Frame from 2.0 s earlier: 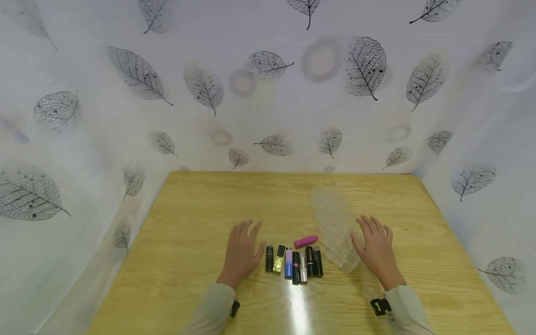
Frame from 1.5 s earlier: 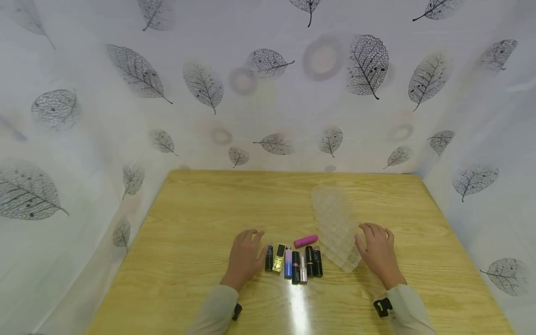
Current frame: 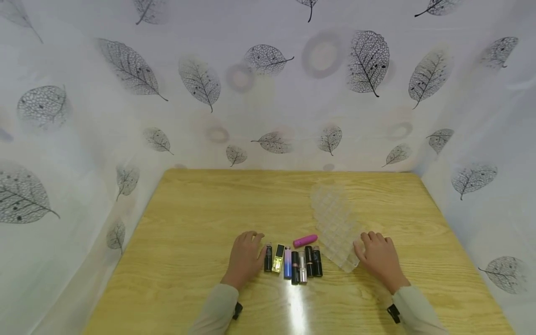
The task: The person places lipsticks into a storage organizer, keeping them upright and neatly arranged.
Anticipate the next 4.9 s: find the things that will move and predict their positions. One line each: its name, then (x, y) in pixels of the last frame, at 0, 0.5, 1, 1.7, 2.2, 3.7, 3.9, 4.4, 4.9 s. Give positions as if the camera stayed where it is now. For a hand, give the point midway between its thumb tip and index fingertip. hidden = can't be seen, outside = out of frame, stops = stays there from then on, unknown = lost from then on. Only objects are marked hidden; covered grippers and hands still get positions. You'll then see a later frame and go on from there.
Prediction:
black lipstick with clear cap: (268, 258) (268, 258) (268, 258) (268, 252) (267, 250) (281, 220) (284, 219) (293, 219) (308, 218)
left hand: (265, 242) (267, 246) (270, 246) (271, 247) (267, 248) (281, 220) (285, 219) (295, 219) (310, 218)

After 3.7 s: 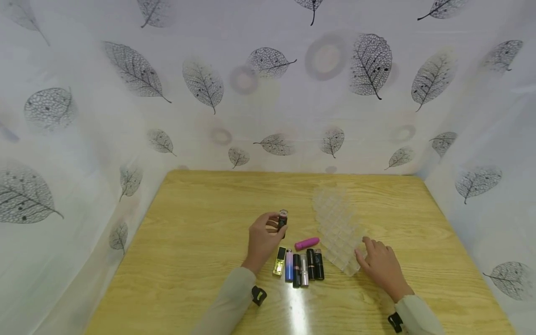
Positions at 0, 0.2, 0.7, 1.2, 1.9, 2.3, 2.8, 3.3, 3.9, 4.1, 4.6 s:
black lipstick with clear cap: (282, 222) (286, 221) (295, 221) (309, 220) (338, 222) (343, 224) (348, 232) (345, 240) (343, 243) (341, 245) (339, 245)
left hand: (283, 222) (287, 221) (297, 221) (312, 221) (341, 222) (346, 225) (350, 232) (347, 240) (346, 244) (346, 243) (341, 242)

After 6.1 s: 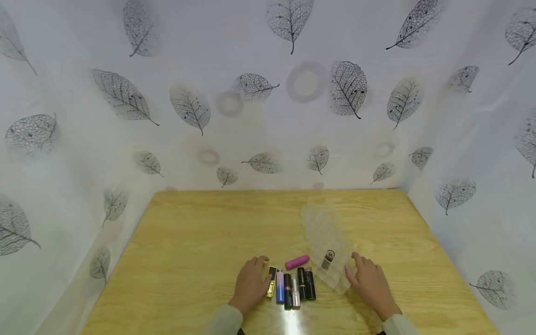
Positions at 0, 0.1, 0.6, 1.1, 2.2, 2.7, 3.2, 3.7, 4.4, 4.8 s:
square gold and black lipstick: (271, 282) (271, 282) (271, 282) (271, 282) (272, 279) (268, 279) (265, 278) (266, 277) (266, 277) (264, 272)

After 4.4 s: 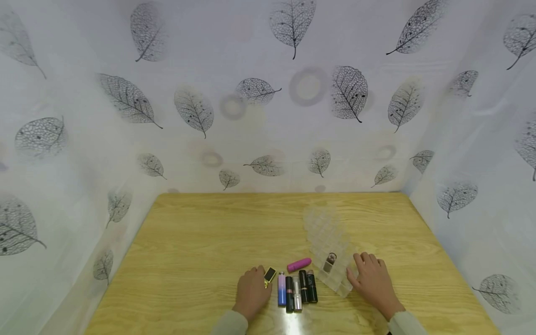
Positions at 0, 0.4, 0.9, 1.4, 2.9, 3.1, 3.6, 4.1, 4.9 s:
square gold and black lipstick: (268, 279) (266, 274) (267, 262) (276, 252) (317, 240) (325, 240) (334, 241) (338, 241) (337, 248)
left hand: (266, 280) (265, 275) (270, 262) (277, 249) (318, 239) (326, 239) (337, 238) (341, 241) (341, 249)

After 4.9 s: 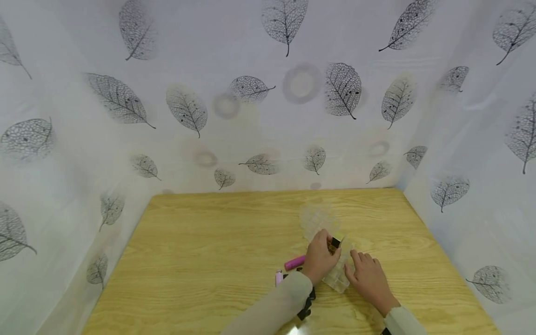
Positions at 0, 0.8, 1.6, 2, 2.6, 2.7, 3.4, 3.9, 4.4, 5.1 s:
left hand: (337, 246) (335, 244) (337, 245) (334, 248) (334, 248) (334, 247) (310, 257) (302, 258) (302, 260) (302, 252)

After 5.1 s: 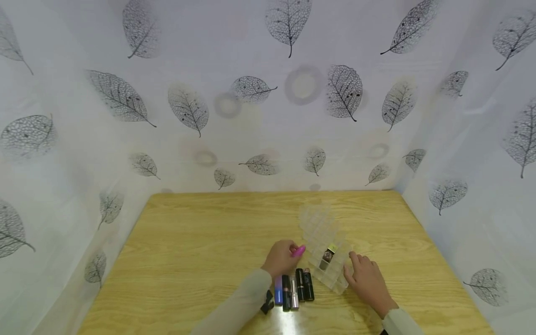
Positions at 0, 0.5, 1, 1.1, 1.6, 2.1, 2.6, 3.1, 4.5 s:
bright pink lipstick: (298, 252) (300, 239) (309, 229) (312, 228) (326, 231) (325, 234) (324, 236) (319, 238) (321, 248)
left hand: (301, 252) (302, 236) (310, 226) (314, 225) (328, 230) (327, 235) (327, 238) (325, 239) (281, 282)

